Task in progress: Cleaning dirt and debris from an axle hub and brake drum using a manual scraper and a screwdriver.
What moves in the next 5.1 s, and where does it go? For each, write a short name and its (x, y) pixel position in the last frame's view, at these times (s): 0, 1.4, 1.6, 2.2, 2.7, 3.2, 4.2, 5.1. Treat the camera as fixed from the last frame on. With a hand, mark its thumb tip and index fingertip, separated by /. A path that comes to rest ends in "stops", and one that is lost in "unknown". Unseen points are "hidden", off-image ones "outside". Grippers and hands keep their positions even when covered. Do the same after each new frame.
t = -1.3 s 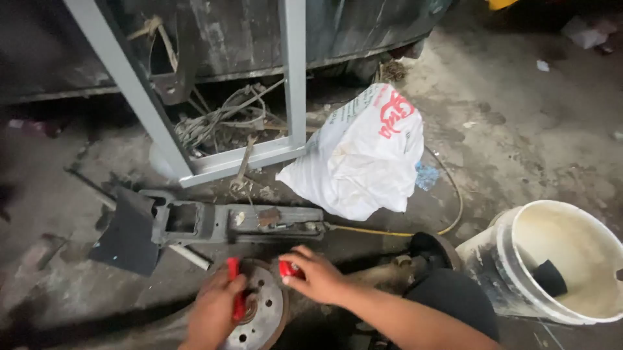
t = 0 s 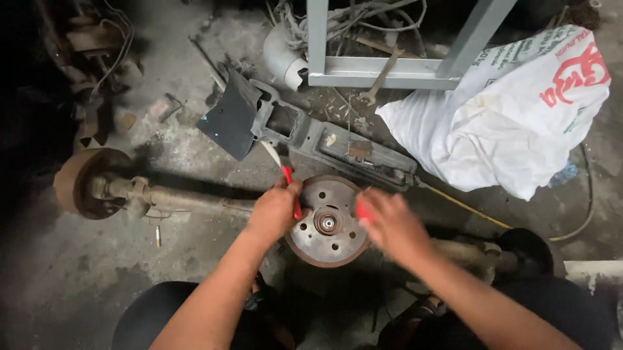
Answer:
red-handled paintbrush: (289, 181) (291, 187) (292, 183) (292, 187) (291, 182) (286, 180) (247, 193) (295, 190)
red scrub brush: (365, 211) (363, 207) (335, 239) (360, 205) (331, 217) (326, 229) (287, 242) (358, 192)
left hand: (304, 215)/(300, 188) (302, 212)/(302, 197) (298, 214)/(305, 192) (301, 212)/(305, 192) (294, 212)/(301, 200) (292, 212)/(296, 193) (260, 210)/(260, 209) (311, 216)/(308, 197)
right hand: (363, 221)/(357, 197) (358, 219)/(359, 192) (339, 259)/(329, 241) (356, 215)/(354, 188) (330, 235)/(320, 212) (324, 245)/(317, 214) (288, 251)/(272, 234) (353, 202)/(355, 175)

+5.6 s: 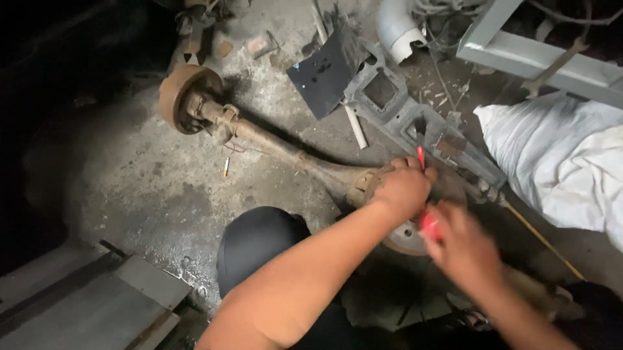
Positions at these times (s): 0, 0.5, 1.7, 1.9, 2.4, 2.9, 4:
red-handled paintbrush: (422, 158) (407, 169) (392, 166) (392, 168) (394, 164) (412, 165) (394, 162)
red scrub brush: (431, 227) (453, 210) (460, 203) (414, 237) (440, 216) (464, 204) (463, 208)
left hand: (416, 185)/(421, 174) (398, 197)/(407, 184) (379, 190)/(399, 175) (382, 189)/(397, 178) (383, 193)/(400, 175) (406, 192)/(418, 177) (402, 201)/(401, 173)
right hand: (425, 238)/(430, 208) (447, 222)/(453, 193) (448, 212)/(461, 186) (406, 248)/(409, 224) (430, 227)/(436, 200) (451, 213)/(467, 186) (450, 216)/(460, 188)

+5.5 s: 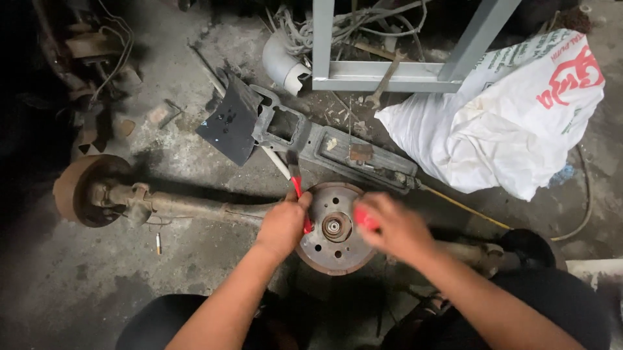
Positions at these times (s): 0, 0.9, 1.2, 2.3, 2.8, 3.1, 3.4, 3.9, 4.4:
red-handled paintbrush: (299, 190) (286, 201) (286, 198) (238, 245) (259, 242) (262, 225) (281, 221) stops
red scrub brush: (366, 218) (348, 245) (346, 224) (299, 202) (328, 184) (370, 186) (385, 196) (339, 182) (336, 198)
left hand: (301, 223)/(306, 202) (308, 239)/(294, 212) (308, 235)/(295, 211) (227, 261)/(234, 256) (240, 261)/(256, 246) (244, 247)/(260, 230) (268, 238)/(283, 222) (268, 242)/(273, 239) (269, 237)/(274, 235)
right hand: (362, 231)/(356, 204) (348, 258)/(336, 232) (343, 235)/(342, 221) (296, 216)/(298, 200) (320, 195)/(315, 175) (362, 195)/(359, 177) (377, 200)/(376, 185) (331, 191)/(328, 172) (333, 209)/(327, 186)

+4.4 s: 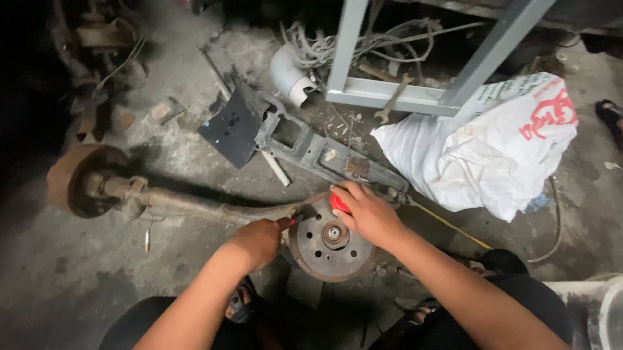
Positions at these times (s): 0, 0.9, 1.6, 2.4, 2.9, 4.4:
red-handled paintbrush: (286, 225) (291, 236) (285, 234) (270, 236) (252, 228) (278, 221)
red scrub brush: (341, 202) (353, 234) (352, 220) (324, 248) (310, 218) (383, 207)
left hand: (277, 235)/(279, 234) (284, 252)/(296, 240) (273, 242)/(281, 237) (257, 237)/(263, 239) (238, 232)/(241, 238) (262, 226)/(261, 233)
right hand: (338, 212)/(332, 190) (352, 248)/(352, 228) (349, 231)/(347, 205) (330, 259)/(319, 243) (311, 229)/(302, 206) (376, 218)/(374, 196)

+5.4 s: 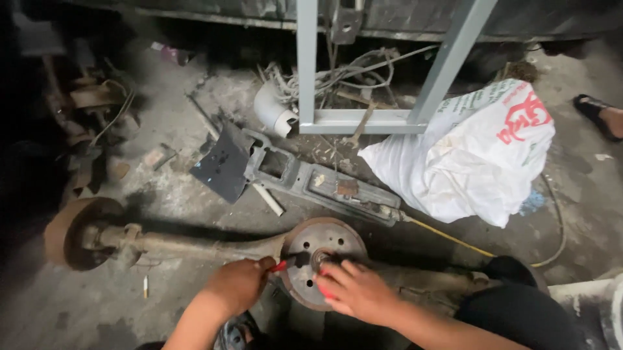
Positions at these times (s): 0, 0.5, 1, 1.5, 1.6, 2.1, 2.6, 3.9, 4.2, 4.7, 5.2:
red-handled paintbrush: (276, 267) (267, 266) (263, 269) (256, 270) (256, 270) (238, 256) (232, 252) (311, 258) (312, 260) (314, 259) (293, 266)
red scrub brush: (328, 287) (343, 240) (318, 250) (304, 255) (320, 224) (301, 225) (296, 222) (382, 247) (382, 249) (376, 249) (362, 296)
left hand: (265, 274)/(274, 267) (254, 270)/(251, 281) (246, 279)/(249, 283) (238, 277)/(245, 278) (237, 279)/(239, 282) (222, 262)/(226, 265) (220, 259)/(226, 263) (294, 267)/(306, 263) (302, 264)/(304, 263) (294, 268)/(306, 263) (283, 268)/(290, 267)
right hand: (329, 299)/(317, 278) (342, 252)/(336, 236) (314, 252)/(318, 256) (304, 262)/(296, 241) (317, 235)/(311, 211) (296, 234)/(296, 217) (286, 236)/(292, 222) (377, 257)/(379, 234) (377, 261)/(378, 235) (373, 261)/(373, 232) (361, 309)/(355, 284)

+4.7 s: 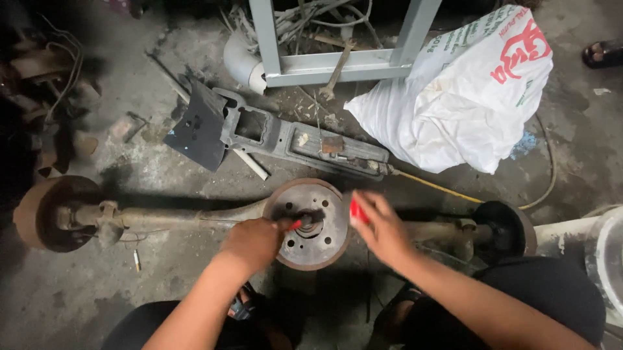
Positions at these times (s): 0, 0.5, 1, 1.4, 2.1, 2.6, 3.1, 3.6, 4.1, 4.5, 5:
red-handled paintbrush: (293, 226) (271, 235) (276, 238) (265, 237) (211, 269) (190, 264) (212, 269) (220, 268) (232, 264) (227, 227) (255, 267)
red scrub brush: (357, 210) (344, 257) (352, 215) (330, 242) (270, 257) (263, 193) (258, 245) (271, 196) (265, 235) (293, 208) (293, 193)
left hand: (272, 236)/(286, 230) (260, 238)/(268, 236) (265, 245)/(272, 244) (254, 241)/(262, 240) (193, 283)/(200, 294) (173, 285)/(177, 292) (195, 285)/(200, 286) (201, 282)/(211, 279) (216, 273)/(227, 268) (212, 248)/(223, 246) (244, 271)/(252, 274)
right hand: (354, 222)/(353, 193) (344, 270)/(336, 246) (349, 226)/(345, 201) (328, 252)/(325, 245) (271, 266)/(262, 256) (259, 204)/(260, 183) (258, 257)/(253, 238) (266, 208)/(261, 188) (260, 251)/(263, 230) (294, 227)/(293, 204) (293, 204)/(282, 183)

